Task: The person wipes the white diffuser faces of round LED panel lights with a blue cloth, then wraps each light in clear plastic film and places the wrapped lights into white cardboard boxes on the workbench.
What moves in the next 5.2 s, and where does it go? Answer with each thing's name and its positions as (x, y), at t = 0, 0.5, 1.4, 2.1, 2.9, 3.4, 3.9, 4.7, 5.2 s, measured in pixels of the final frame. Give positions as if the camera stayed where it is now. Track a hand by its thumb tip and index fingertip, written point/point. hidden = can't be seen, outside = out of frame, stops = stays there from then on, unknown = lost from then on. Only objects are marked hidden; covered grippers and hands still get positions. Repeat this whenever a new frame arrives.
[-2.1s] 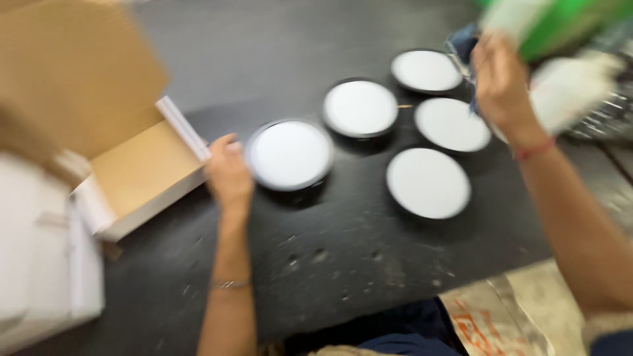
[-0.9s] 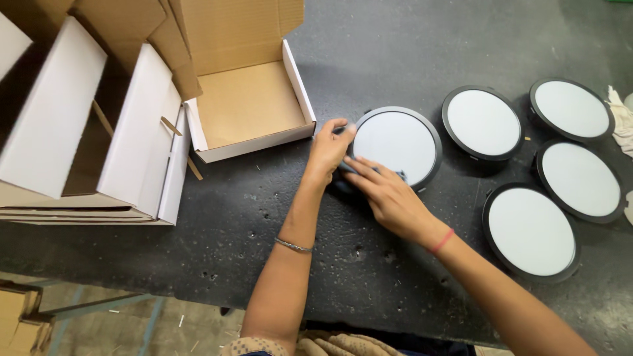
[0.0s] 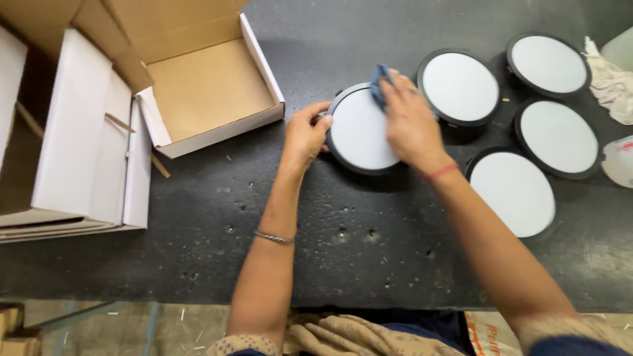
blue cloth: (381, 85) (357, 154) (330, 170) (535, 242) outside outside stops
white sack with orange print: (490, 334) (490, 334) (490, 334) (490, 334) (490, 334) (490, 334) (518, 332) outside outside
left hand: (331, 118)/(333, 103) (330, 119)/(332, 105) (335, 116)/(332, 105) (300, 98)/(303, 107) (224, 143)/(224, 141) unknown
right hand: (394, 108)/(387, 80) (379, 175)/(365, 148) (359, 180)/(329, 167) (492, 261)/(490, 231) outside unknown

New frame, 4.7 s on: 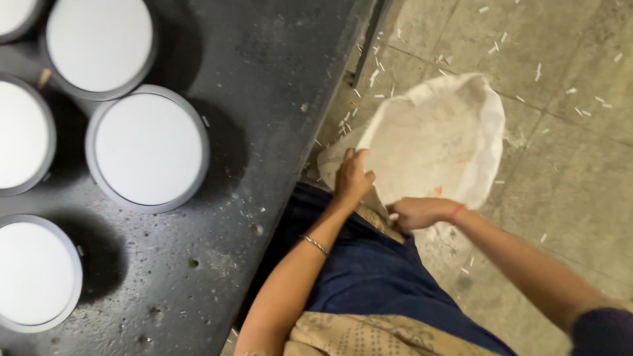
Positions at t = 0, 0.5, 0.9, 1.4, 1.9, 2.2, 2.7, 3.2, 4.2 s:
white sack with orange print: (430, 153) (457, 145) (410, 164) (457, 163) (403, 172) (403, 169) (362, 197) stops
clear plastic bag: hidden hidden hidden hidden (385, 141) (401, 141) (446, 119) (173, 232) outside
left hand: (374, 173)/(367, 146) (440, 226)/(448, 162) (427, 222)/(441, 187) (350, 178)/(348, 125) (329, 172)/(327, 148) (344, 177)/(340, 153) (404, 168)/(356, 111) (46, 305)/(48, 286) outside
right hand: (396, 226)/(385, 216) (359, 141)/(366, 127) (351, 113)/(363, 100) (370, 115)/(386, 105) (369, 155)/(381, 133) (390, 153)/(404, 127) (416, 147)/(386, 134) (263, 164)/(259, 149) outside

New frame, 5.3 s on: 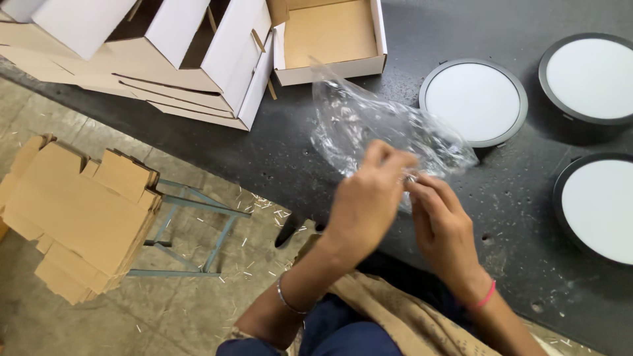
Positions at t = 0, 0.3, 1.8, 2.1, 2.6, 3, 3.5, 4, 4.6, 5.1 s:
round LED panel light: (473, 103) (473, 103) (473, 103) (521, 97) (441, 211) (428, 205) (428, 193) (413, 168) (394, 140) (427, 169)
clear plastic bag: (381, 133) (391, 163) (354, 162) (345, 156) (370, 146) (384, 155) (410, 153) (408, 155) (400, 145) (440, 148)
left hand: (402, 175)/(407, 159) (442, 242)/(452, 229) (429, 201)/(395, 145) (394, 178)/(401, 144) (430, 183)/(431, 155) (452, 202)/(458, 174) (466, 217)/(481, 180) (449, 236)/(465, 196) (392, 192)/(424, 171) (400, 117)/(412, 126)
right hand: (414, 199)/(415, 185) (372, 196)/(371, 156) (477, 144)/(479, 114) (570, 113)/(564, 112) (496, 208)/(478, 201) (489, 211)/(474, 201) (478, 230)/(467, 215) (449, 216)/(443, 201) (428, 224)/(426, 186) (513, 187)/(517, 160)

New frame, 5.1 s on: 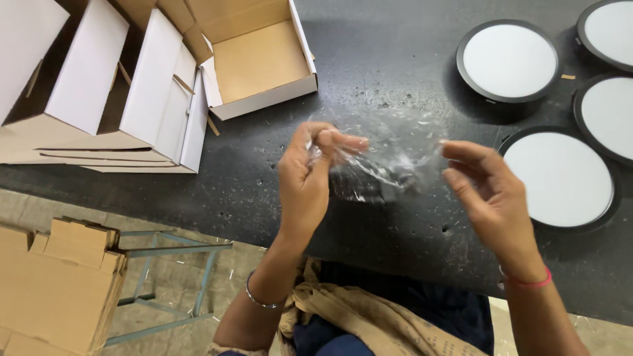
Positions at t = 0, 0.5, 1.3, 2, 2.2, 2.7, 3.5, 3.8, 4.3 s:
round LED panel light: (371, 178) (396, 202) (392, 190) (384, 213) (387, 213) (380, 216) (385, 215) (388, 209) (352, 178)
clear plastic bag: (376, 158) (401, 172) (394, 175) (390, 209) (396, 207) (387, 213) (387, 211) (386, 204) (345, 172)
left hand: (332, 137)/(346, 141) (370, 138)/(382, 148) (394, 204)/(385, 143) (382, 215)/(379, 200) (388, 216)/(389, 202) (404, 247)/(405, 224) (406, 240)/(409, 222) (396, 223)/(390, 205) (340, 163)/(334, 136)
right hand: (450, 180)/(448, 154) (419, 229)/(424, 163) (442, 195)/(423, 157) (408, 219)/(400, 190) (412, 212)/(402, 190) (423, 216)/(409, 195) (428, 215)/(401, 189) (417, 242)/(394, 186) (467, 222)/(497, 163)

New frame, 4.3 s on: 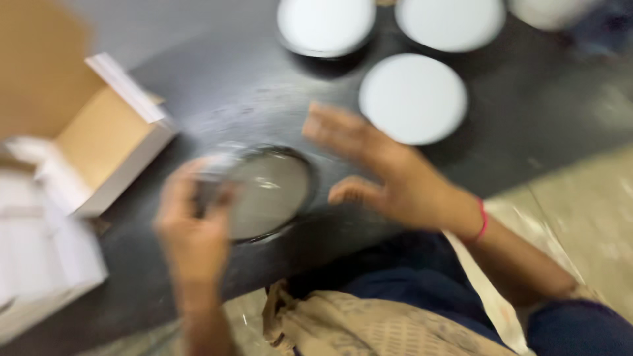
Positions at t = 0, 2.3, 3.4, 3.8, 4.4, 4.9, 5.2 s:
round LED panel light: (257, 194) hidden (139, 230) stops
clear plastic bag: (252, 190) hidden (147, 236) stops
clear plastic bag: hidden hidden (301, 197) (187, 103) (314, 160) (325, 157) (278, 157)
right hand: (341, 194)/(327, 131) (505, 283)/(501, 284) (387, 191)/(349, 161) (324, 144)/(301, 129) (279, 177)/(278, 145) (286, 194)/(265, 126) (293, 179)/(280, 116)

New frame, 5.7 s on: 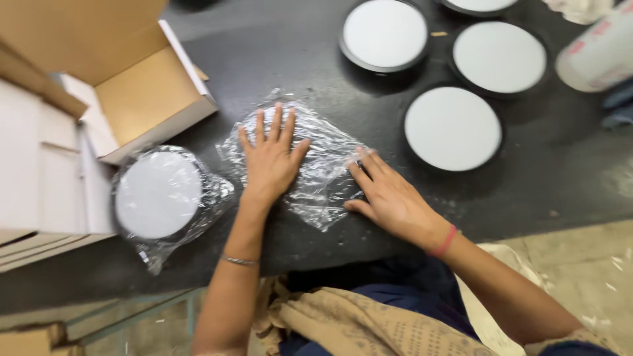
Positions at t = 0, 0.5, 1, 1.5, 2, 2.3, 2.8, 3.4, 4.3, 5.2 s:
round LED panel light: (452, 129) (449, 124) (432, 213) (393, 207) (359, 196) (341, 176) (325, 160) (315, 137) (344, 187) (353, 232)
clear plastic bag: (302, 160) (301, 178) (293, 177) (315, 159) (318, 156) (322, 157) (320, 156) (332, 157) (340, 160) (367, 226)
left hand: (310, 140)/(293, 110) (366, 199)/(339, 144) (354, 179)/(353, 157) (394, 178)/(386, 149) (395, 165)/(387, 140) (400, 171)/(392, 143) (405, 174)/(399, 145) (310, 215)/(324, 152) (315, 149)/(317, 126) (351, 220)/(329, 220)
right hand: (349, 204)/(351, 159) (484, 163)/(461, 135) (495, 191)/(478, 188) (442, 208)/(423, 203) (411, 216)/(406, 199) (395, 215)/(395, 206) (353, 205)/(339, 171) (387, 218)/(380, 198) (369, 148)/(354, 137) (371, 237)/(356, 196)

